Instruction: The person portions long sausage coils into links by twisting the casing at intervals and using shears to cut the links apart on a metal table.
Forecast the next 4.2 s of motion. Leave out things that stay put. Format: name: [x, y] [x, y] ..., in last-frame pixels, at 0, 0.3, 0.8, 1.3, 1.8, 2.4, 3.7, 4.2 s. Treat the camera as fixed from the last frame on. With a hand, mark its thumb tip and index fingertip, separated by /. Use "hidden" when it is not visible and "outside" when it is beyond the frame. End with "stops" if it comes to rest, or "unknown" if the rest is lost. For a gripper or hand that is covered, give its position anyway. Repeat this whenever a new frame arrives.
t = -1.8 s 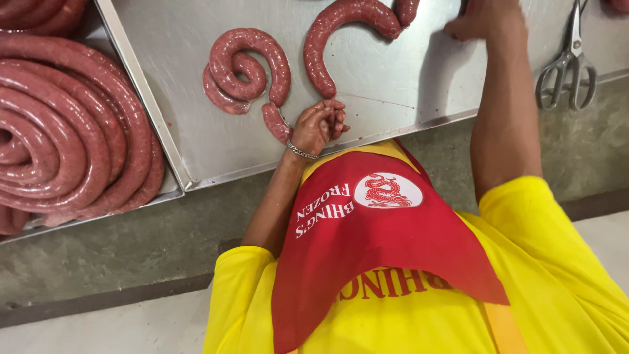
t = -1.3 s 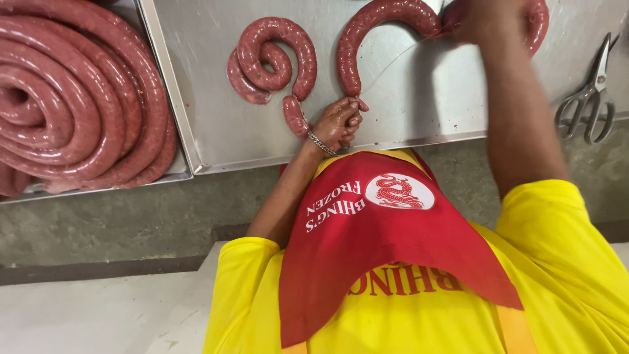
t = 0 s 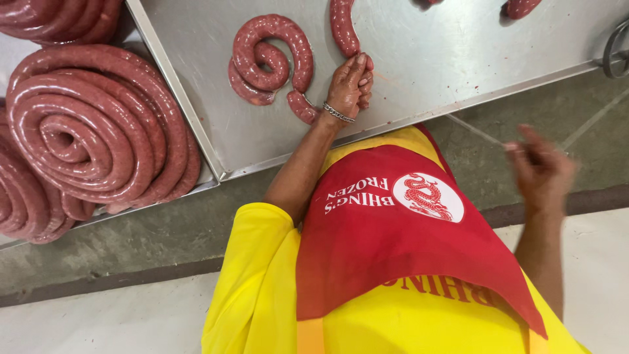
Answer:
black-handled shears: [617, 49] [617, 49] [617, 49] [617, 49] [617, 49] outside [403, 109] [607, 48]
long curved sausage links: [342, 22] [347, 21] [354, 12] outside outside [366, 1] [388, 4] outside
small coiled sausage: [272, 61] [278, 55] [288, 54] [285, 58] [287, 64] [288, 60] [293, 59] [293, 56]
thin string: [477, 131] [523, 141] [557, 79] [525, 163] [575, 114] hidden hidden hidden
left hand: [364, 57]/[370, 70] [368, 70]/[370, 65] [362, 71]/[363, 70] [356, 62]/[361, 74] [362, 74]/[368, 83] [340, 78]/[346, 72] [353, 90]/[359, 95] [355, 93]/[361, 96]
right hand: [522, 156]/[529, 142] [610, 150]/[622, 145] [515, 124]/[505, 123] [509, 184]/[503, 188] [610, 148]/[620, 148] [608, 102]/[613, 91] [411, 125]/[411, 125] [579, 68]/[589, 72]

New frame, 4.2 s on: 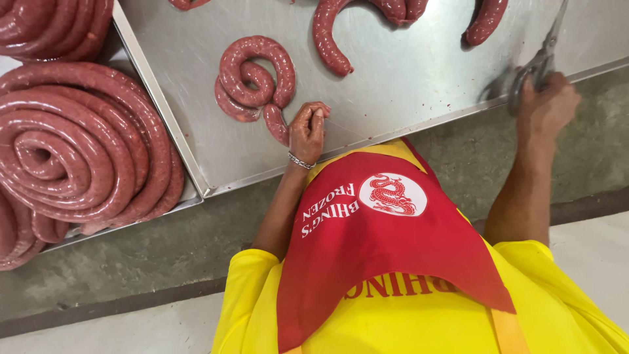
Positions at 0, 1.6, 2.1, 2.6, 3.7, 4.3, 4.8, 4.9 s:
small coiled sausage: [257, 79] [265, 95] [268, 95] [268, 88] [261, 75] [265, 78] [265, 71] [266, 77]
left hand: [319, 110]/[326, 113] [325, 119]/[327, 117] [326, 117]/[326, 116] [331, 113]/[336, 107] [329, 102]/[338, 105] [360, 112]/[359, 94] [352, 109]/[361, 110] [344, 105]/[353, 106]

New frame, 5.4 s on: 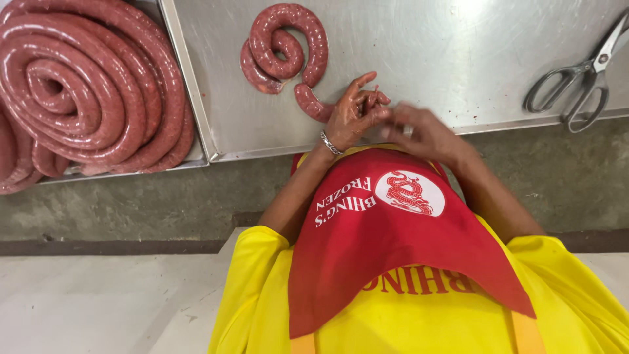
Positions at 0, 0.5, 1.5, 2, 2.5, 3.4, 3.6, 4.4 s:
small coiled sausage: [286, 49] [276, 49] [311, 60] [334, 30] outside [275, 112] [274, 112] [296, 118]
left hand: [386, 115]/[378, 76] [373, 104]/[381, 102] [295, 34]/[282, 13] [309, 49]/[318, 4] [296, 14]/outside [335, 141]/[320, 123] [325, 139]/[314, 124] [362, 131]/[344, 115]
right hand: [383, 133]/[377, 117] [401, 116]/[403, 118] [353, 82]/[364, 23] [356, 73]/[347, 50] [445, 66]/[459, 31] [373, 124]/[376, 117] [379, 120]/[381, 115] [451, 51]/[456, 48]

